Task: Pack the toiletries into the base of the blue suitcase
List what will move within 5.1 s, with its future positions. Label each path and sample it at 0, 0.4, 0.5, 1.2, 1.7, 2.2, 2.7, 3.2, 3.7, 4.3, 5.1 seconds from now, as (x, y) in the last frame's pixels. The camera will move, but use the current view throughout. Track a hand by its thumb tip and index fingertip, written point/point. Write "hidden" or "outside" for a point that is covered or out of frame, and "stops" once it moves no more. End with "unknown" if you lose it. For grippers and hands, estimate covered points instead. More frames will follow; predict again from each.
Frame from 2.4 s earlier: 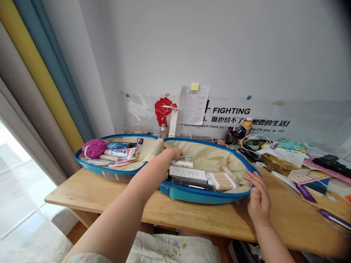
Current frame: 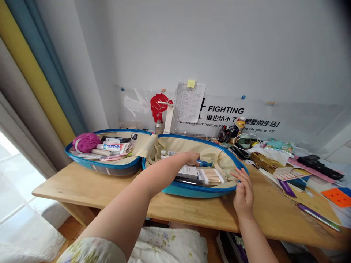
toothpaste tube: (111, 147) (111, 147) (111, 147) (111, 147) (111, 147) (111, 145) (169, 132) (204, 157) (204, 160) (200, 159) (200, 159)
left hand: (199, 166)/(200, 160) (199, 164)/(199, 162) (200, 161)/(199, 160) (109, 148)/(114, 143) (106, 150)/(112, 144) (108, 147)/(110, 143) (160, 133)/(161, 128) (196, 157)/(197, 153) (196, 158)/(198, 155) (187, 143)/(190, 142) (108, 144)/(112, 141)

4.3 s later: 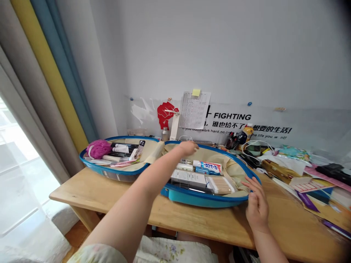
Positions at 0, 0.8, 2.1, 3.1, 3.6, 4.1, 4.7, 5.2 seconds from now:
white cosmetic bottle: (120, 150) (122, 149) (181, 166) stops
slim white-capped tube: (122, 146) (122, 146) (122, 146) (122, 146) (144, 138) (179, 161) (181, 164) (185, 165)
left hand: (194, 150)/(197, 149) (118, 150)/(121, 147) (176, 168)/(177, 165) (121, 162)/(128, 158) (145, 143)/(144, 140) (174, 164)/(177, 162) (177, 160)/(179, 158) (133, 156)/(132, 154)

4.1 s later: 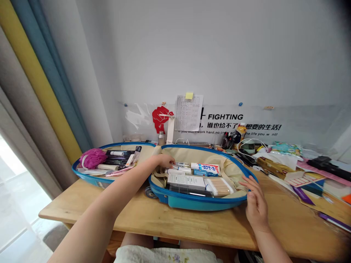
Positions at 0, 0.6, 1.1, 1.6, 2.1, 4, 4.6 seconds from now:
slim white-capped tube: (177, 165) (179, 168) (183, 169) stops
small peach and white tube: (116, 153) (116, 153) (118, 153) (131, 147) (178, 153) (177, 159) (177, 159)
small white bottle: hidden hidden hidden hidden hidden (117, 149) (177, 159)
left hand: (172, 168)/(174, 166) (174, 164)/(176, 162) (130, 163)/(128, 161) (134, 153)/(131, 151) (173, 156)/(174, 152) (121, 152)/(121, 150) (176, 162)/(177, 158)

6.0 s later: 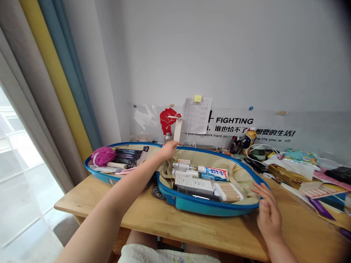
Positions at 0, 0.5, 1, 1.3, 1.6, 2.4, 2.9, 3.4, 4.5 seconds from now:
long cream tube: (116, 165) (119, 165) (131, 146) (178, 151) (186, 159) stops
pink and green packet: hidden hidden hidden hidden hidden hidden hidden (129, 168) (196, 179)
left hand: (174, 146)/(179, 144) (115, 165)/(120, 162) (129, 150)/(131, 146) (173, 152)/(175, 148) (182, 161)/(183, 158) (181, 161)/(183, 159) (174, 147)/(176, 146) (129, 168)/(134, 165) (188, 176)/(193, 173)

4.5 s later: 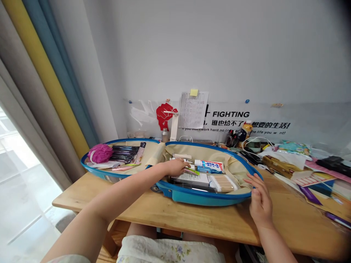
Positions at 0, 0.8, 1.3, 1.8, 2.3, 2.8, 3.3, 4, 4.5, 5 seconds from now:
pink and green packet: (123, 168) (123, 168) (127, 164) (130, 161) (169, 155) (189, 175) (189, 176) (183, 175) stops
pink and green packet: hidden hidden hidden hidden (127, 166) (127, 166) (127, 166) (127, 166) (131, 166) (133, 162)
left hand: (184, 170)/(190, 167) (183, 164)/(183, 157) unknown

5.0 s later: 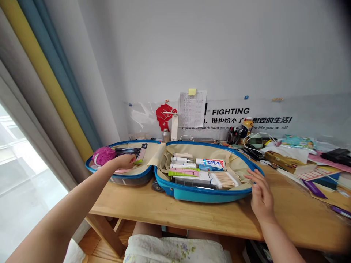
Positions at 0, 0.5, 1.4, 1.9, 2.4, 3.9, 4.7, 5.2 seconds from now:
pink and green packet: (134, 163) (172, 152) (183, 170) stops
pink puff in clear wrapper: hidden hidden hidden (125, 169) (126, 159) (185, 179) stops
left hand: (134, 164)/(133, 162) (170, 157)/(173, 149) (165, 151)/(170, 148) (133, 171)/(131, 166) (126, 152)/(126, 156) (178, 182)/(178, 175) (133, 166)/(133, 161) (138, 167)/(137, 157)

